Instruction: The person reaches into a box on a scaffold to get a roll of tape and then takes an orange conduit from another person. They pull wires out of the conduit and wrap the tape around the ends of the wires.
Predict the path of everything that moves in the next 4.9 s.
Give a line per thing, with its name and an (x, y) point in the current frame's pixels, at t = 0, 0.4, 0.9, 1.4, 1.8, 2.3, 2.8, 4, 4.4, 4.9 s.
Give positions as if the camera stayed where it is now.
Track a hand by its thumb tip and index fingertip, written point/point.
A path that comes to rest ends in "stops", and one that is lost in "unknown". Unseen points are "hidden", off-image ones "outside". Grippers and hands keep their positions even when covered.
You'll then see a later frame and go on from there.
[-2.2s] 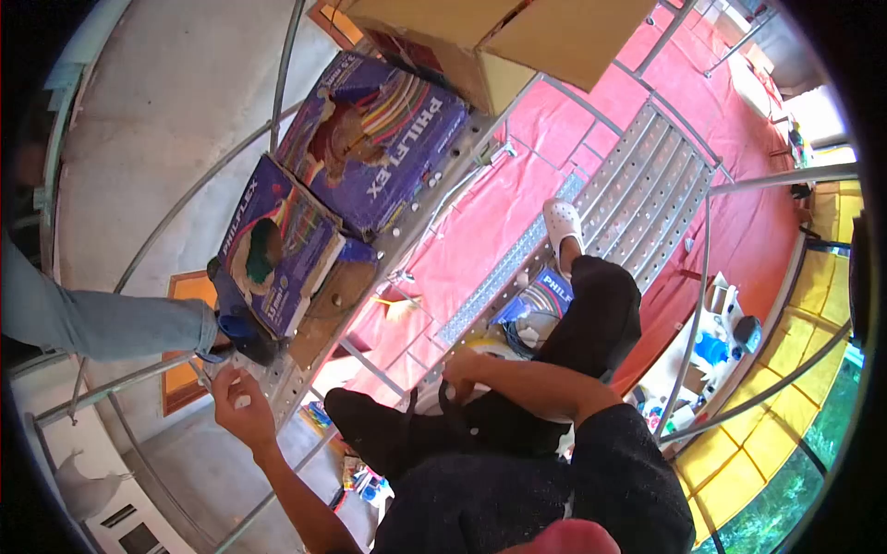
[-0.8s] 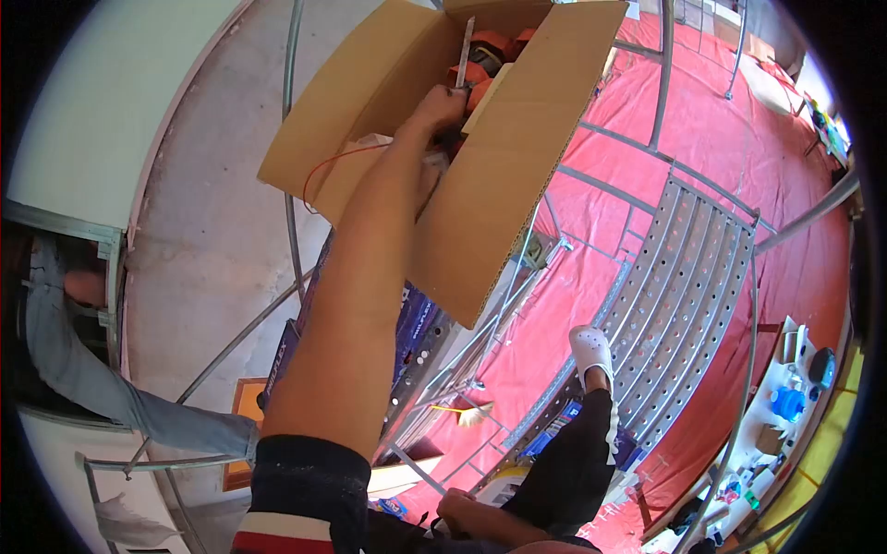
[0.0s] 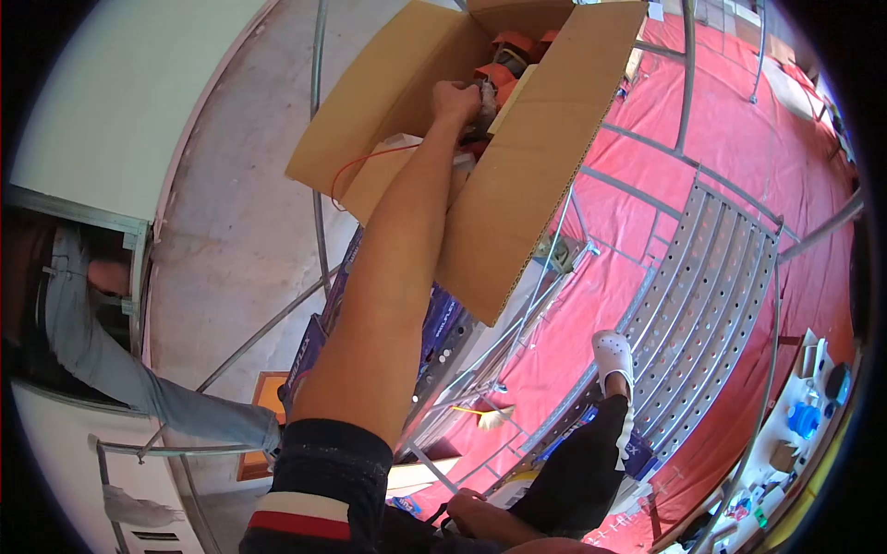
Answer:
roll of black electrical tape: (485, 100) (316, 108) (303, 514) (338, 526) (393, 517) (377, 524) (371, 530) (347, 541) (339, 540) (348, 545)
left hand: (470, 85)/(463, 89) (307, 111)/(303, 99) (301, 521)/(293, 508) (334, 531)/(328, 518) (373, 523)/(374, 509) (367, 534)/(358, 514) (375, 537)/(361, 520) (327, 543)/(327, 539) (321, 539)/(323, 537) (329, 539)/(332, 536)
right hand: (479, 542)/(473, 525) (479, 537)/(474, 519) (483, 521)/(486, 502) (428, 504)/(424, 496) (412, 516)/(405, 504) (391, 520)/(384, 515) (373, 530)/(373, 529) (353, 535)/(358, 531) (347, 541)/(349, 536) (352, 547)/(355, 542)

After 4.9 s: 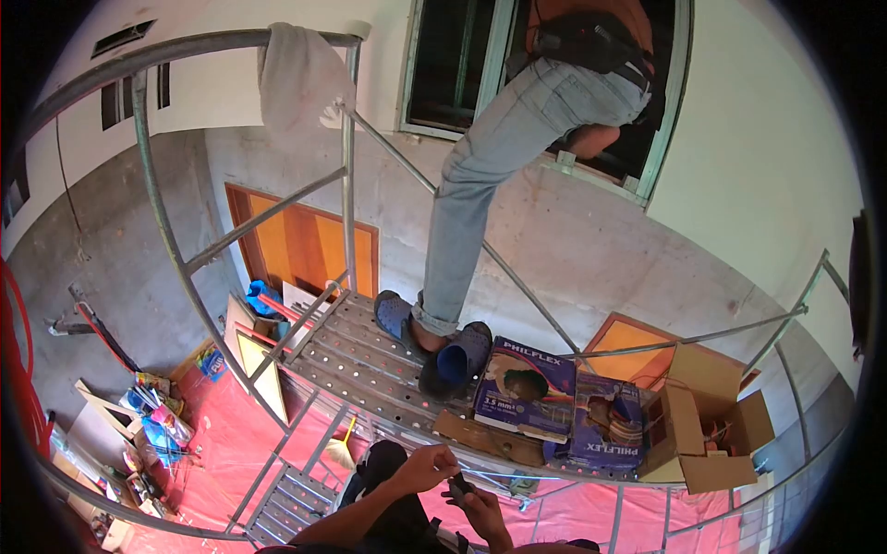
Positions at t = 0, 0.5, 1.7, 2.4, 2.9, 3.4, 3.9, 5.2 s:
roll of black electrical tape: (459, 489) (460, 509) (462, 506) (470, 512) (469, 511) (466, 513) (467, 516) (483, 519)
left hand: (458, 470)/(452, 467) (464, 489)/(463, 483) (460, 495)/(461, 491) (467, 507)/(469, 501) (466, 513)/(465, 506) (466, 511)/(463, 500) (466, 510)/(458, 505) (414, 476)/(406, 455)
right hand: (464, 495)/(452, 489) (454, 504)/(446, 498) (449, 518)/(448, 503) (454, 524)/(463, 499) (461, 515)/(461, 497) (446, 528)/(458, 501) (443, 525)/(459, 501) (469, 522)/(474, 508)

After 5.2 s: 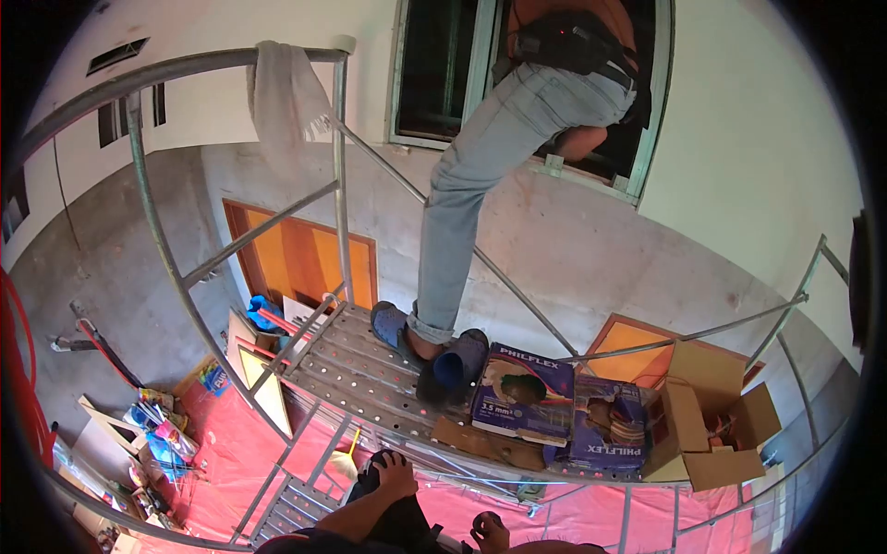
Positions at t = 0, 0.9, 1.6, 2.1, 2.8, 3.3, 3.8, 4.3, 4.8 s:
roll of black electrical tape: (485, 525) (488, 522) (461, 475) (423, 382) (332, 96) (314, 57) (312, 2) outside outside
left hand: (415, 483)/(406, 463) (416, 482)/(406, 464) (462, 463)/(460, 456) unknown
right hand: (471, 528)/(475, 514) (499, 515)/(485, 514) (472, 467)/(454, 463) unknown

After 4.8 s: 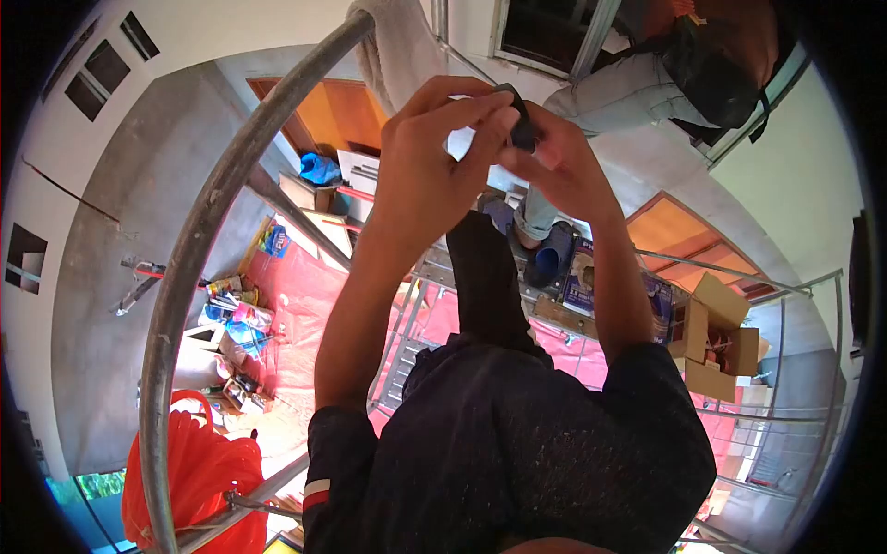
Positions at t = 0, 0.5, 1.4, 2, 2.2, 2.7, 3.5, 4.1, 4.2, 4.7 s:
roll of black electrical tape: (516, 119) (504, 126) (517, 122) outside outside hidden hidden hidden hidden hidden
left hand: (508, 122)/(504, 98) (507, 161)/(503, 126) (494, 107)/(491, 95) (398, 22)/outside (278, 58)/(258, 44) (265, 124)/(230, 158) (265, 122)/(229, 162) (265, 122)/(229, 162) (266, 121)/(229, 164) (268, 131)/(226, 163)
right hand: (493, 158)/(494, 126) (491, 178)/(497, 144) (498, 139)/(501, 141) outside/(561, 7) outside outside (641, 3)/(646, 7) (613, 35)/(614, 38) (555, 97)/(555, 98) (466, 266)/(470, 255)

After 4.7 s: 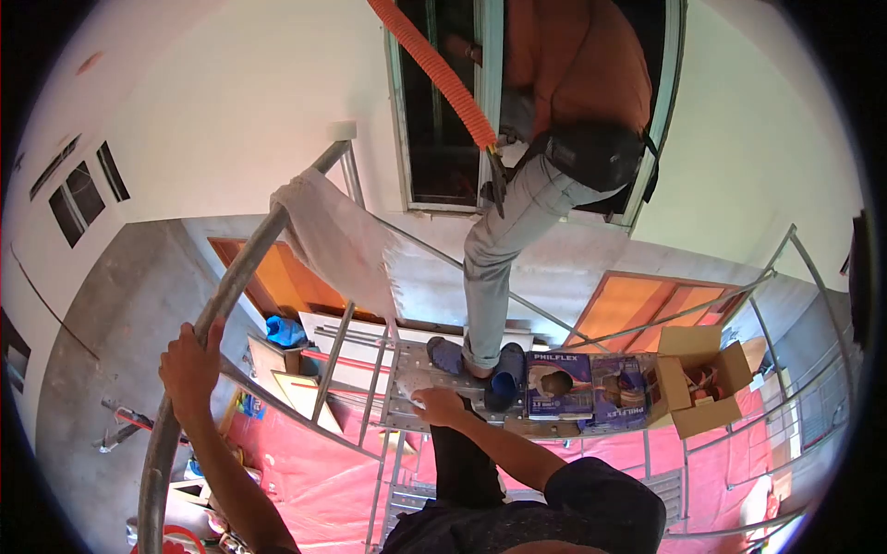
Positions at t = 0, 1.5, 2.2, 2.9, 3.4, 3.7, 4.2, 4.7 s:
left hand: (218, 322)/(193, 343) (199, 357)/(182, 387) (199, 355)/(183, 388) (198, 356)/(183, 387) (198, 356)/(182, 385) (199, 360)/(184, 393) (208, 361)/(187, 386) (197, 358)/(186, 389)
right hand: (412, 410)/(415, 400) (424, 396)/(425, 391) stops

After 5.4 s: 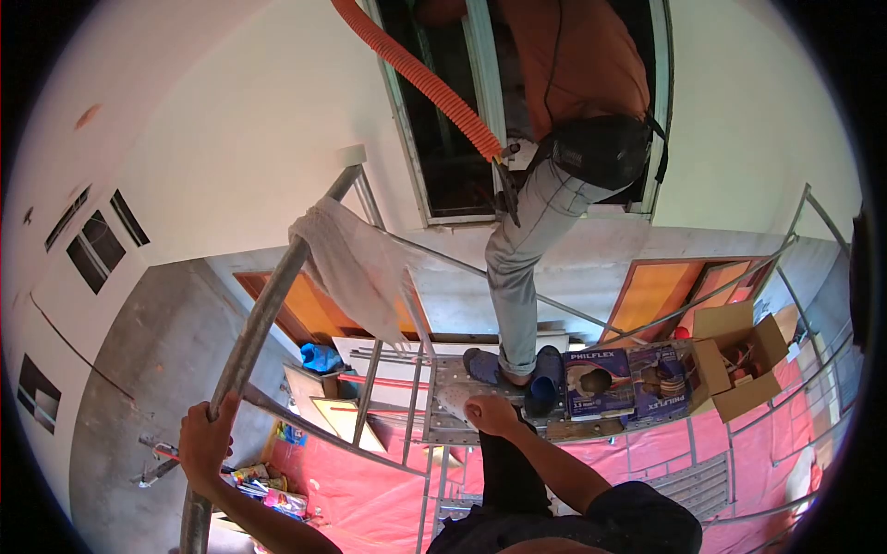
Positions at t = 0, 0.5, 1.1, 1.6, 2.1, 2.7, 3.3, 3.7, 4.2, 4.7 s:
orange corrugated conduit: (420, 75) (420, 75) (420, 75) (381, 168) (304, 179) (284, 194) (305, 193) (350, 174) (413, 167) (442, 143)
bundle of wires with taped ends: (506, 190) (506, 190) (506, 190) (381, 228) (286, 237) (265, 246) (287, 252) (346, 249) (412, 261) (471, 248)
left hand: (229, 394)/(218, 423) (233, 393)/(223, 429) (234, 393)/(225, 428) (240, 394)/(222, 415) (221, 379)/(212, 386) (237, 289)/(218, 272) (267, 255)/(267, 242) (338, 243)/(323, 239) (395, 299)/(392, 300) (448, 268)/(441, 264)
right hand: (467, 411)/(470, 409) (466, 408)/(469, 406) (537, 102)/(506, 110) (345, 125)/(349, 145) (270, 147)/(284, 163) (250, 161)/(271, 176) (276, 156)/(286, 175) (319, 146)/(324, 166) (400, 129)/(383, 141) (425, 96)/(432, 153)

